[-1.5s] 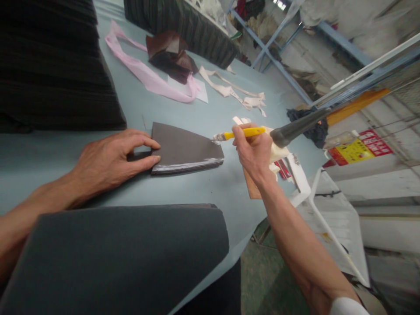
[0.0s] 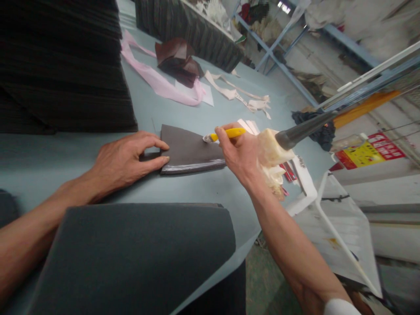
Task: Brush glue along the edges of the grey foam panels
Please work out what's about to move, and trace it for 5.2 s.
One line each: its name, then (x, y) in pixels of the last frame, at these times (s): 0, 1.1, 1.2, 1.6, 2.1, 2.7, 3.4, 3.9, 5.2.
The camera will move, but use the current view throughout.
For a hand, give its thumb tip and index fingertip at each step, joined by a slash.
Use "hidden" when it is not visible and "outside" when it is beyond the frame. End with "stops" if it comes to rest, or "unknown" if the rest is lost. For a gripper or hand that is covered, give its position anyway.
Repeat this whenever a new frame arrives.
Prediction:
yellow-handled glue brush: (224, 135) (231, 131) (227, 133) (222, 130) (220, 128) (229, 129) (222, 124) (223, 126) (199, 125)
right hand: (215, 124)/(217, 137) (223, 117)/(223, 132) (218, 120)/(219, 135) (213, 115)/(215, 132) (212, 112)/(213, 129) (219, 116)/(220, 131) (213, 108)/(212, 126) (215, 112)/(215, 128) (185, 108)/(189, 128)

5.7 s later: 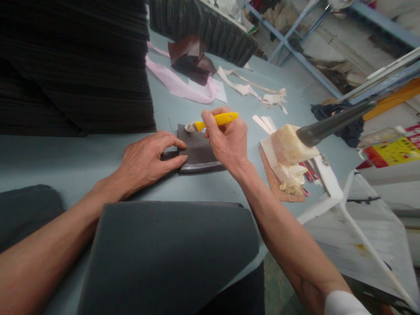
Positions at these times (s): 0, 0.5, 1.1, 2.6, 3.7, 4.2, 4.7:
yellow-handled glue brush: (212, 122) (207, 122) (233, 126) (245, 124) (231, 118) (225, 115) (218, 112)
right hand: (200, 108)/(201, 125) (193, 105)/(198, 126) (227, 109)/(227, 125) (237, 108)/(235, 124) (222, 103)/(221, 121) (214, 96)/(217, 119) (208, 95)/(210, 116)

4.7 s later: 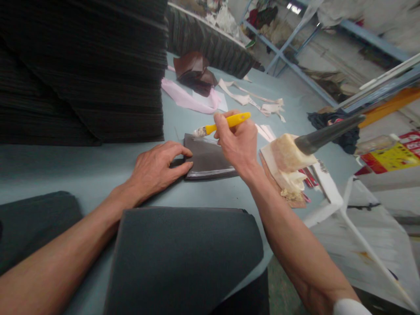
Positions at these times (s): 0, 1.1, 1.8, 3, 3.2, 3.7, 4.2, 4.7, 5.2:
yellow-handled glue brush: (222, 124) (213, 128) (221, 126) (232, 128) (235, 129) (230, 128) (256, 131) (264, 138) (267, 143)
right hand: (214, 109)/(215, 127) (205, 111)/(209, 128) (213, 113)/(217, 128) (225, 116)/(227, 130) (228, 116)/(231, 129) (224, 111)/(226, 128) (248, 118)/(249, 131) (258, 126)/(259, 137) (262, 132)/(263, 143)

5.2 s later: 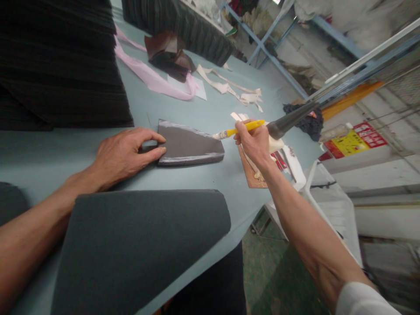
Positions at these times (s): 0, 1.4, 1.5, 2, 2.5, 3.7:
yellow-handled glue brush: (240, 129) (248, 133) (250, 135) (238, 141) (235, 146) (242, 147)
tapered grey foam panel: (190, 144) (190, 144) (190, 144) (189, 144) (192, 145) (189, 124)
left hand: (163, 149)/(162, 143) (163, 148)/(163, 143) (163, 148)/(163, 143) (165, 154)/(163, 143) (166, 159)/(162, 141) (152, 125)/(150, 134)
right hand: (233, 119)/(236, 129) (243, 126)/(238, 128) (242, 128)/(237, 128) (230, 139)/(227, 137) (227, 147)/(223, 142) (232, 148)/(229, 143)

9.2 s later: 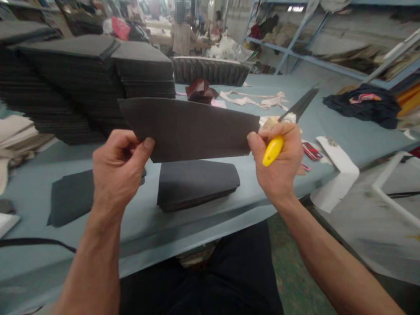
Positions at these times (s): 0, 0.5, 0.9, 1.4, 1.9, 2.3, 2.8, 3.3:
yellow-handled glue brush: (278, 142) (255, 160) (253, 168) (252, 168) stops
tapered grey foam panel: (197, 130) (197, 163) (198, 175) stops
left hand: (153, 141)/(147, 149) (167, 165)/(152, 150) (170, 176)/(165, 177) (167, 177)/(167, 175) (168, 177)/(168, 175) (169, 178)/(168, 176) (170, 176)/(169, 175) (170, 180)/(170, 179)
right hand: (248, 134)/(264, 137) (230, 160)/(245, 159) (230, 168)/(242, 168) (227, 167)/(242, 167) (227, 168)/(243, 167) (227, 169)/(243, 168) stops

